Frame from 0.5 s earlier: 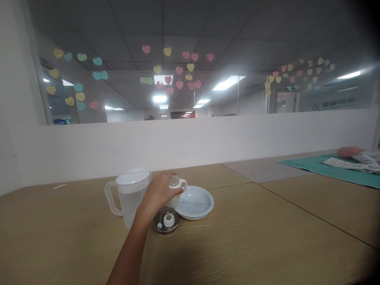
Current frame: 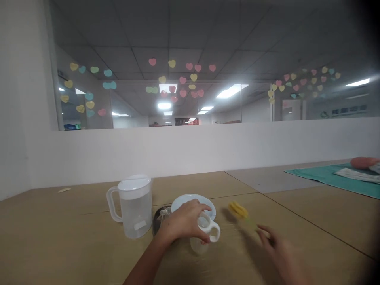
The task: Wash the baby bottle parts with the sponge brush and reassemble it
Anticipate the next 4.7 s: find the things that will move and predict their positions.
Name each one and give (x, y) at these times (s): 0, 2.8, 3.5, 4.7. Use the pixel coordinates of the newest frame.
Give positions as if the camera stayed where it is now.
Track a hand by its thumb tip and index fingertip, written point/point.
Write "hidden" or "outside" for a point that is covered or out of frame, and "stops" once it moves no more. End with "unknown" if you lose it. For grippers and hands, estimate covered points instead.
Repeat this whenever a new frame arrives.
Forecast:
thin wire straw brush: hidden (202, 208) (201, 209) (204, 200)
clear straw with round valve disc: (160, 233) (160, 233) (174, 201) (182, 203)
left hand: (210, 243)/(211, 210) (165, 213)/(165, 211) (169, 207)/(171, 208) (184, 201)/(186, 201)

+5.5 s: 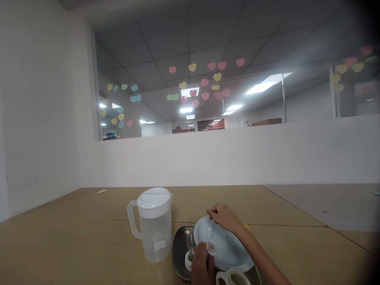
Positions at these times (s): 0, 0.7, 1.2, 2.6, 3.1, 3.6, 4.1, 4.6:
thin wire straw brush: (213, 230) (218, 239) (215, 244) hidden hidden hidden hidden hidden
clear straw with round valve disc: (212, 249) (211, 248) (214, 253) (210, 253) (207, 251) (205, 250) (203, 248) hidden
left hand: (209, 251)/(211, 244) (209, 253)/(213, 254) (211, 253)/(215, 255) (208, 255)/(214, 252) (205, 249)/(209, 252) (205, 253)/(211, 263) (204, 249)/(209, 253) (203, 249)/(207, 246)
right hand: (209, 210)/(213, 222) (206, 210)/(220, 237) (204, 215)/(217, 240) (204, 231)/(217, 256) (199, 241)/(213, 264) (200, 248)/(213, 275) (199, 235)/(207, 251) (196, 234)/(204, 248)

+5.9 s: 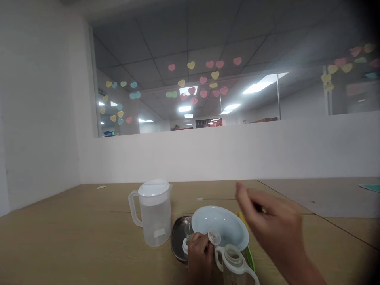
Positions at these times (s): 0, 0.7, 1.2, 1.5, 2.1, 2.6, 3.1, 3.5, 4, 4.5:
thin wire straw brush: (217, 199) (226, 222) hidden hidden hidden (218, 232) stops
clear straw with round valve disc: (214, 237) (213, 232) (207, 233) (207, 230) (210, 234) (209, 219) (221, 208) (219, 212) (221, 225) (235, 248)
white collar with nipple: (186, 245) (186, 245) (186, 245) (186, 245) (187, 239) (188, 235) (189, 237) (187, 222) (199, 223) (204, 228)
left hand: (210, 238)/(214, 243) (211, 236)/(215, 245) (207, 236)/(213, 239) (204, 234)/(209, 237) (192, 231)/(199, 228) (186, 242)/(189, 232) (185, 242)/(190, 232) (184, 224)/(186, 221) (197, 229)/(200, 226) (198, 233)/(201, 229)
right hand: (237, 188)/(251, 217) (231, 204)/(233, 210) (211, 230)/(204, 227) (216, 239)/(203, 232) (216, 241)/(212, 240) (209, 223)/(207, 226) (223, 214)/(225, 219) (222, 218)/(224, 223) (233, 238)/(214, 228) (222, 246)/(212, 218)

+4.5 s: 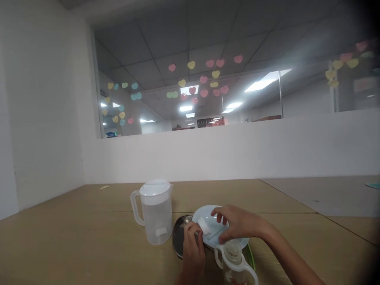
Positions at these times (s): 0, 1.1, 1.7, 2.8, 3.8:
baby bottle with white handles: (235, 266) (235, 266) (242, 271) (236, 265) (237, 270)
white collar with nipple: (203, 226) (212, 217) (236, 229) (237, 240) (235, 253)
left hand: (197, 231)/(200, 228) (203, 234)/(209, 232) (234, 265)/(239, 256) (230, 249)/(221, 240) (241, 277)/(217, 228)
right hand: (221, 245)/(211, 218) (214, 227)/(206, 215) (227, 228)/(228, 222) (237, 238)/(233, 231) (245, 244)/(228, 248)

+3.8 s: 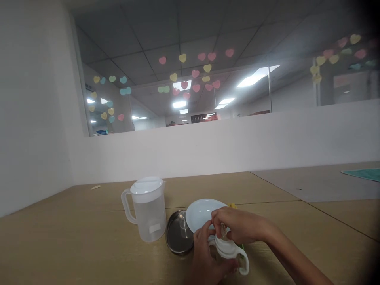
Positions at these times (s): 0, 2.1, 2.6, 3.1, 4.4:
clear dome bottle cap: (183, 226) hidden hidden (179, 218) (205, 226)

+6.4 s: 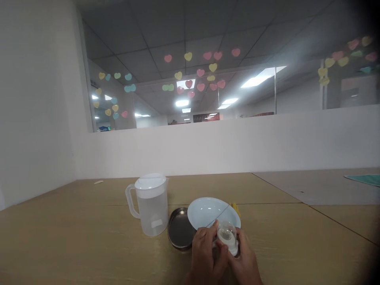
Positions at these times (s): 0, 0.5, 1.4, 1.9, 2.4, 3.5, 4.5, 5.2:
clear dome bottle cap: (227, 233) (224, 230) (224, 231) (225, 228) (242, 228) (231, 225) (210, 218) (210, 218)
left hand: (222, 245)/(217, 223) (225, 250)/(215, 220) (216, 242)/(216, 223) (231, 253)/(209, 216) (235, 257)/(215, 218) (233, 259)/(221, 223) (235, 259)/(216, 219) (231, 256)/(218, 219)
right hand: (220, 239)/(226, 232) (225, 239)/(221, 224) (226, 239)/(222, 223) (223, 233)/(225, 222) (236, 234)/(239, 217) (229, 223)/(221, 214) (239, 222)/(230, 212) (225, 242)/(219, 225)

